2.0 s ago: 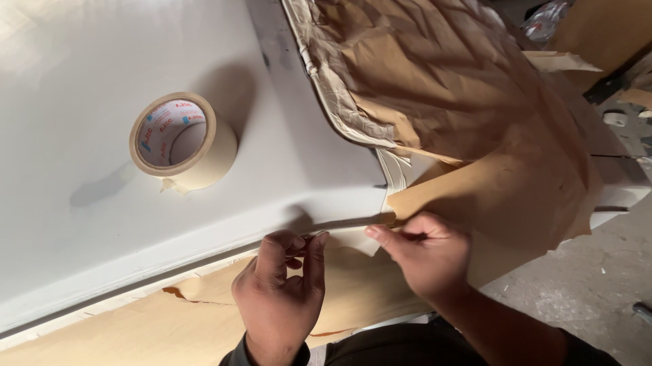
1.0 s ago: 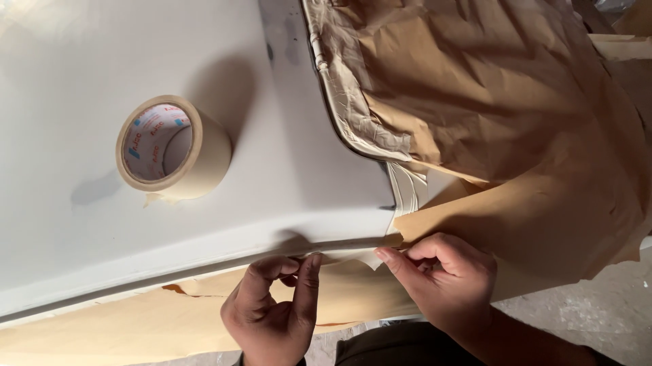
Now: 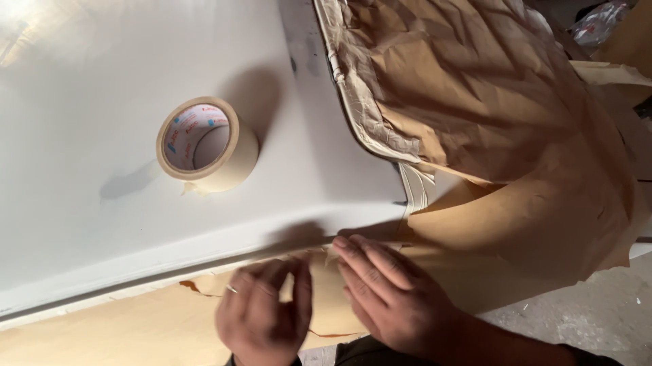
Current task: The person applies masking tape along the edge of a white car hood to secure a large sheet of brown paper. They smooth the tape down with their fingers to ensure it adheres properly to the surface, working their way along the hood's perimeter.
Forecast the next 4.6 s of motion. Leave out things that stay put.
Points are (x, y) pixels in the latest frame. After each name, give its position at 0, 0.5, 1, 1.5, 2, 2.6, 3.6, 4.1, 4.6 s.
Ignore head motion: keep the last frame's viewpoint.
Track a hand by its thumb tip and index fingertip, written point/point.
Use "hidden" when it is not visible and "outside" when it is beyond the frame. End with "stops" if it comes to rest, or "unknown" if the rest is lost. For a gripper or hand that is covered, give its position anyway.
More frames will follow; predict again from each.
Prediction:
strip of masking tape: (328, 255) (364, 252) (360, 254) (350, 257) (347, 262) (351, 265) (324, 258) (347, 258) (358, 244)
left hand: (297, 253)/(288, 262) (327, 275)/(332, 249) (327, 271)/(318, 275) (337, 267)/(331, 265) (332, 265)/(324, 261) (332, 268)/(324, 265) (299, 266)/(293, 278) (320, 254)/(316, 245) (307, 258)/(305, 255)
right hand: (347, 291)/(346, 258) (397, 285)/(402, 274) (383, 264)/(387, 246) (379, 277)/(373, 253) (379, 279)/(368, 254) (382, 281)/(374, 257) (347, 275)/(329, 242) (369, 254)/(365, 248) (410, 256)/(408, 250)

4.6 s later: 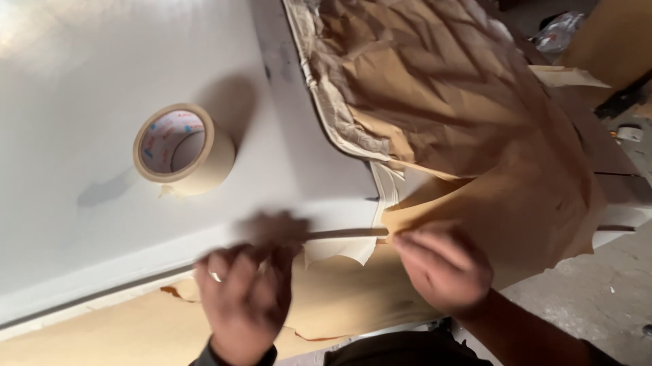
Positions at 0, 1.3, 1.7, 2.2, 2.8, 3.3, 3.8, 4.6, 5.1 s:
roll of masking tape: (183, 149) (183, 149) (183, 149) (183, 149) (351, 362) (457, 357) (552, 311) (526, 283) (512, 223)
strip of masking tape: hidden hidden hidden hidden hidden hidden (504, 332) (493, 229) (504, 180)
left hand: (296, 255)/(293, 251) (317, 294)/(320, 261) (326, 287)/(322, 255) (218, 238)/(141, 199) (351, 365)/(341, 339) (419, 325)/(418, 326) (471, 326)/(478, 330) (449, 286)/(439, 264) (429, 219)/(427, 188)
right hand: (394, 249)/(392, 242) (339, 305)/(335, 265) (368, 303)/(366, 271) (398, 261)/(400, 243) outside/(395, 348) outside/(449, 320) (528, 323)/(521, 310) (517, 245)/(512, 252) (508, 187)/(491, 186)

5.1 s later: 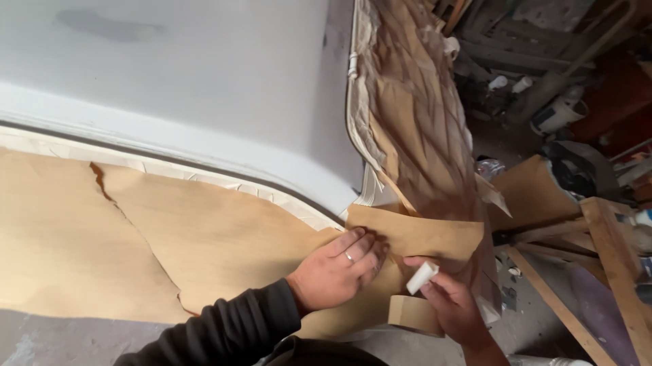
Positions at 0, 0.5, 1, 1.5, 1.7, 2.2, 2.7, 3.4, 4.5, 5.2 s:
roll of masking tape: (417, 313) (411, 298) (432, 279) (427, 290) (424, 294) (419, 298) (434, 297) (390, 346) (415, 335) (399, 281)
strip of masking tape: (422, 278) (421, 261) (445, 214) (435, 215) (433, 221) (410, 224) (421, 218) (370, 286) (404, 258) (375, 227)
left hand: (364, 271)/(381, 245) (379, 267)/(382, 247) (366, 249)/(363, 232) (372, 238)/(366, 225) (361, 232)/(357, 220) (352, 271)/(362, 242) (355, 246)/(363, 222) (346, 252)/(358, 231) (350, 266)/(357, 243) (353, 275)/(365, 241)
right hand: (421, 284)/(410, 276) (424, 268)/(417, 264) (426, 248)/(428, 206) (417, 257)/(414, 218) (417, 261)/(412, 226) (402, 272)/(397, 233) (418, 258)/(412, 238) (370, 317)/(363, 276) (393, 293)/(393, 276) (377, 232)/(402, 236)

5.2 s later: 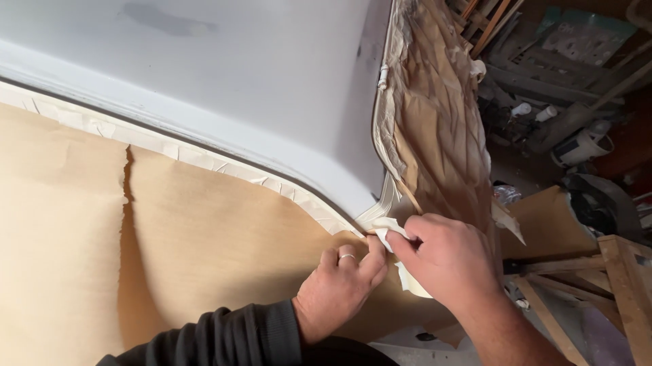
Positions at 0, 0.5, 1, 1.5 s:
roll of masking tape: (419, 278) (420, 264) stops
left hand: (362, 277)/(376, 245) (358, 269)/(375, 236) (352, 278)/(362, 248) (353, 281)/(354, 256)
right hand: (390, 235)/(414, 241) (385, 228)/(420, 238) (382, 226)/(415, 237) (378, 228)/(419, 237)

